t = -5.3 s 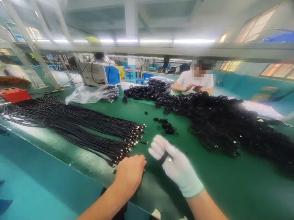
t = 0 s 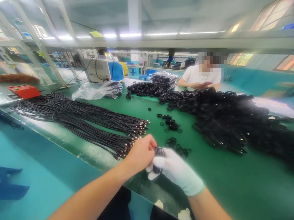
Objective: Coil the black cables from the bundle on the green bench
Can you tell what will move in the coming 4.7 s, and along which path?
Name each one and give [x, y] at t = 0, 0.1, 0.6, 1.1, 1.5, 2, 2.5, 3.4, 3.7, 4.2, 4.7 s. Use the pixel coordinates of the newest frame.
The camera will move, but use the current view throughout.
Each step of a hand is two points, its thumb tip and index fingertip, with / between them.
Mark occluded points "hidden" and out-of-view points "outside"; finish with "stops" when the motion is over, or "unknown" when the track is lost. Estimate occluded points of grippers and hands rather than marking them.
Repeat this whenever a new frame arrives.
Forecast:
black cable: [158, 158] [158, 157] [158, 159] [195, 144] [194, 143] [178, 146] [173, 146] [177, 147] [166, 153] [168, 150] [173, 151]
small black elastic band: hidden hidden hidden hidden hidden hidden hidden [157, 153] [161, 158] [164, 156] hidden
left hand: [154, 151]/[156, 149] [154, 152]/[154, 150] [153, 152]/[154, 151] [152, 140]/[151, 141] [165, 144]/[165, 146] [165, 148]/[161, 153] [164, 145]/[161, 152] [152, 159]/[158, 156] [158, 163]/[167, 142] [156, 154]/[159, 157] [163, 142]/[165, 137]
right hand: [153, 160]/[149, 160] [150, 163]/[149, 164] [151, 165]/[146, 160] [193, 135]/[186, 134] [191, 136]/[186, 133] [173, 145]/[168, 140] [162, 145]/[166, 141] [169, 152]/[167, 140] [158, 164]/[156, 142] [161, 157]/[160, 145] [169, 162]/[161, 141]

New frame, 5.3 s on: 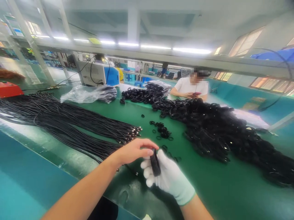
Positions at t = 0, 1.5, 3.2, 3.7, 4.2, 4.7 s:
black cable: hidden hidden hidden hidden [143, 150] [156, 169]
left hand: [152, 154]/[159, 149] [146, 152]/[151, 149] [106, 138]/[108, 139] [103, 134]/[104, 135] [127, 139]/[133, 140] [154, 161]/[153, 167]
right hand: [158, 151]/[147, 157] [154, 159]/[145, 154] unknown

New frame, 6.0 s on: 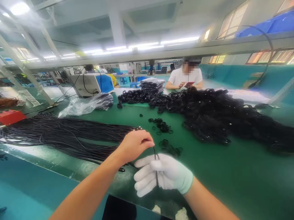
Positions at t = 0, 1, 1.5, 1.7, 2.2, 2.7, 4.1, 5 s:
black cable: [156, 160] [161, 166] [156, 167] [152, 179] [162, 155] [147, 178] [147, 175] [148, 170]
left hand: [152, 143]/[152, 147] [145, 149]/[147, 155] [150, 170]/[145, 171] [150, 166]/[148, 163] [139, 162]/[140, 166] [144, 172]/[142, 169] [145, 166]/[143, 165] [142, 163]/[145, 162]
right hand: [154, 164]/[138, 165] [162, 164]/[143, 156] [149, 163]/[141, 158] [151, 177]/[137, 176] [160, 146]/[151, 140] [144, 179]/[137, 178] [142, 174]/[139, 174] [143, 175]/[135, 181]

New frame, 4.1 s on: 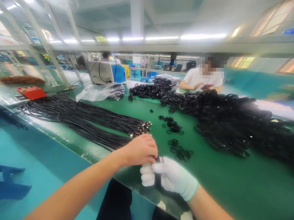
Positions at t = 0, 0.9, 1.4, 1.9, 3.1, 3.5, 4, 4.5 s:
black cable: [158, 170] [160, 165] [157, 173] [154, 179] [165, 160] [165, 159] [161, 162] [165, 156]
left hand: [156, 160]/[154, 160] [153, 157]/[156, 156] [150, 166]/[153, 164] [150, 169]/[159, 163] [158, 150]/[163, 145] [158, 149]/[160, 152] [154, 155]/[157, 150] [162, 168]/[159, 170]
right hand: [155, 168]/[151, 167] [157, 170]/[146, 173] [153, 187]/[144, 198] [148, 199]/outside [162, 162]/[152, 154] [161, 157]/[153, 154] [154, 163]/[151, 166] [162, 151]/[159, 154]

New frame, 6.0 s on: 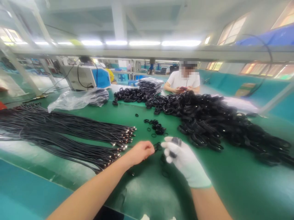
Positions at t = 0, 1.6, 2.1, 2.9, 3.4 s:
black cable: [175, 147] [148, 162] [153, 163] [150, 159] [144, 160]
small black elastic band: [156, 148] [146, 173] [146, 170] hidden hidden
left hand: [154, 152]/[153, 155] [146, 181]/[151, 157] [138, 166]/[140, 174] [147, 153]/[152, 145] [144, 153]/[150, 147]
right hand: [168, 143]/[167, 139] [142, 175]/[149, 146] [145, 178]/[144, 161] [156, 151]/[144, 157] [145, 165]/[139, 154]

